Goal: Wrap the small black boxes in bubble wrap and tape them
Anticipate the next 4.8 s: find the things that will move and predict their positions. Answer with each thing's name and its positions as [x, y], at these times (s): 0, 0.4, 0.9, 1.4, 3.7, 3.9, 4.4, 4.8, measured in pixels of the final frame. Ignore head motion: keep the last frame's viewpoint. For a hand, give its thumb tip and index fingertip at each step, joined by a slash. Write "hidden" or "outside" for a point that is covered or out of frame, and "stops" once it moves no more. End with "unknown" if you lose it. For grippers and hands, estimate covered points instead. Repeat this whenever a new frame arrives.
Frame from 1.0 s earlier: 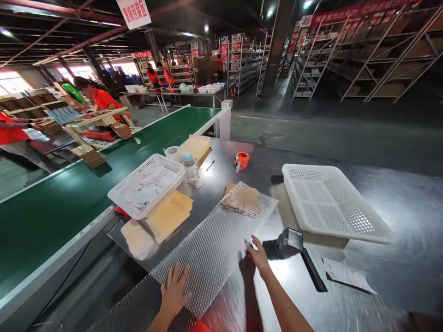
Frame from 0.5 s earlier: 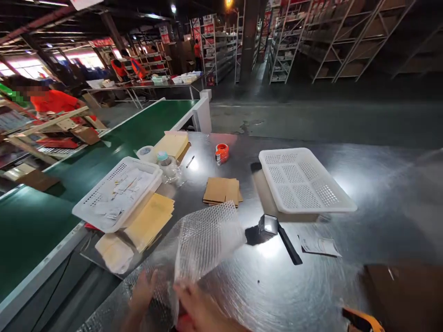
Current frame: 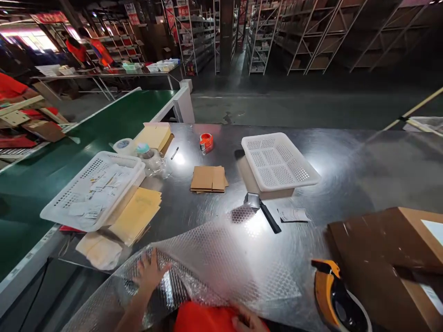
clear bubble wrap sheet: [204, 263] [207, 268] [220, 270] [221, 271] [205, 262] [199, 265] [190, 267] [191, 266]
black utility knife: [270, 218] [270, 218] [270, 218] [270, 218] [254, 247] [231, 256] [236, 253] [235, 250]
left hand: [166, 259]/[152, 249] [177, 262]/[170, 248] [188, 262]/[182, 247] [182, 253]/[175, 238] [131, 258]/[121, 262] [154, 257]/[146, 253] [138, 257]/[135, 235] [154, 286]/[155, 267]
right hand: [231, 320]/[223, 305] [245, 280]/[235, 267] [256, 274]/[254, 252] [261, 250]/[262, 247] [259, 255]/[258, 249] [237, 261]/[235, 255] [240, 260]/[238, 251] [238, 255]/[238, 248]

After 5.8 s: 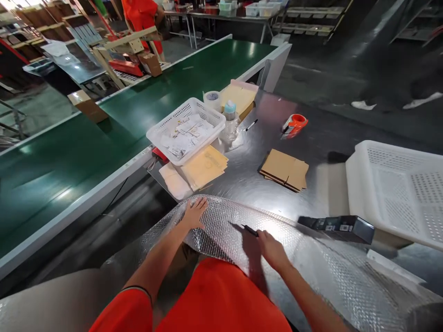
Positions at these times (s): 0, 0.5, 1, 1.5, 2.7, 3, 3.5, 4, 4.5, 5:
clear bubble wrap sheet: [232, 235] [249, 232] [249, 231] [250, 233] [225, 229] [225, 230] [232, 234] stops
black utility knife: [253, 231] [216, 219] [215, 219] [215, 219] [235, 224] [237, 225] [237, 225] [250, 229] [262, 233] [266, 236]
left hand: [205, 228]/[209, 202] [203, 228]/[209, 202] [202, 227]/[209, 202] [205, 228]/[210, 202] [194, 224]/[204, 203] [195, 223]/[203, 201] [225, 232]/[224, 209] [217, 232]/[217, 207] [206, 226]/[207, 203] [201, 220]/[204, 201]
right hand: [258, 238]/[255, 236] [221, 223]/[222, 222] [221, 223]/[221, 223] [220, 224]/[221, 222] [240, 230]/[241, 228] [244, 231]/[243, 229] [243, 230]/[242, 228] [258, 234]/[256, 233] [270, 240]/[268, 237] [273, 242]/[272, 240]

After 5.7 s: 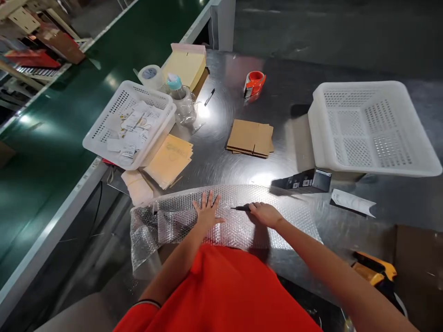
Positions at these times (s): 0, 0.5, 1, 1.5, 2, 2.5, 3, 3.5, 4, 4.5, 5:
clear bubble wrap sheet: [225, 218] [219, 216] [210, 216] [199, 217] [191, 206] [204, 221] [219, 221] [227, 219] [223, 226] stops
black utility knife: [244, 207] [254, 208] [262, 209] [272, 209] [302, 225] [325, 238] stops
small black box: [316, 181] [316, 181] [316, 181] [316, 181] [316, 181] [316, 181] [316, 181] [315, 179] [255, 222] stops
left hand: [223, 218]/[218, 195] [207, 218]/[203, 196] [185, 217]/[184, 196] [166, 218]/[169, 198] [185, 219]/[187, 202] [247, 243]/[257, 229] [236, 242]/[241, 225] [226, 244]/[231, 225] [229, 251]/[232, 226] [230, 252]/[232, 226] [243, 235]/[244, 213]
right hand: [251, 211]/[251, 208] [261, 212]/[260, 209] [270, 213]/[269, 211] [282, 213]/[280, 212] [312, 232]/[311, 228] [269, 218]/[298, 212] [272, 236]/[265, 228] [312, 187]/[315, 166] [262, 231]/[256, 225] [263, 229]/[259, 225] [281, 211]/[282, 206]

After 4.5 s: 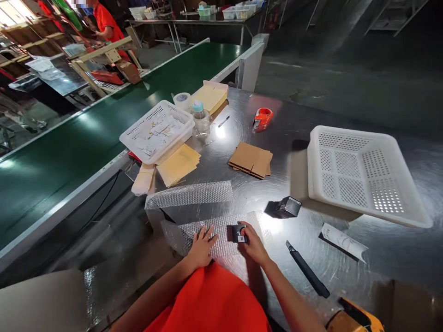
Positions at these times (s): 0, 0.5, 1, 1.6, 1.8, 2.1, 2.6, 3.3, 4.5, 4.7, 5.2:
clear bubble wrap sheet: [208, 232] [207, 233] [211, 231] [206, 232] [205, 233] [204, 232] [208, 234] [206, 233] [202, 240] [208, 237] [204, 240]
left hand: [209, 258]/[218, 235] [226, 244]/[231, 224] [234, 244]/[236, 223] [231, 242]/[235, 225] [232, 233]/[233, 231] [232, 232]/[230, 235] [237, 233]/[236, 235] [240, 231]/[237, 239] [232, 236]/[232, 239] [239, 236]/[241, 234] [220, 239]/[223, 237]
right hand: [245, 244]/[243, 238] [267, 231]/[270, 228] [266, 228]/[268, 233] [237, 236]/[235, 238] [237, 239]/[232, 238] [242, 236]/[239, 229] [245, 233]/[251, 227] [238, 234]/[244, 230] [235, 236]/[241, 231] [246, 234]/[252, 228] [234, 238]/[241, 234]

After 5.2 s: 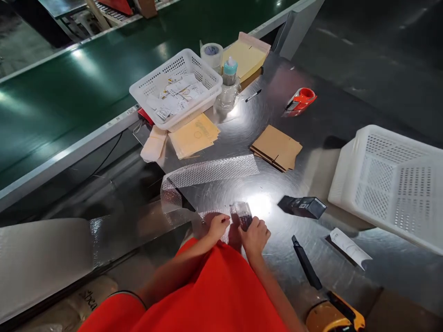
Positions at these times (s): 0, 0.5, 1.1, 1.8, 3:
clear bubble wrap sheet: [211, 219] [205, 220] [208, 219] [219, 222] [236, 231]
black utility knife: [307, 264] [307, 264] [307, 264] [307, 264] [267, 252]
small black box: [244, 219] [231, 219] [239, 221] [248, 217] hidden
left hand: [227, 222]/[231, 221] [221, 224]/[226, 224] [220, 233]/[226, 221] [223, 237]/[231, 230] [220, 228]/[230, 218]
right hand: [242, 224]/[251, 222] [231, 226]/[233, 223] [240, 224]/[246, 217] [244, 220]/[249, 214] [268, 259]/[266, 247]

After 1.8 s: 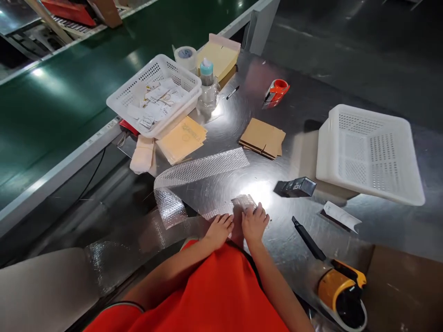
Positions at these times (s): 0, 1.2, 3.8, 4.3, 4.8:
clear bubble wrap sheet: [221, 219] [239, 224] [249, 212] [242, 219] [242, 218]
black utility knife: [309, 240] [271, 238] [275, 241] stops
small black box: [248, 208] hidden [251, 212] [243, 218] [243, 218]
left hand: [229, 233]/[234, 225] [224, 225]/[231, 213] unknown
right hand: [245, 212]/[249, 205] [274, 243]/[270, 233] [251, 217]/[250, 212] [309, 262]/[297, 258] [331, 302]/[329, 306]

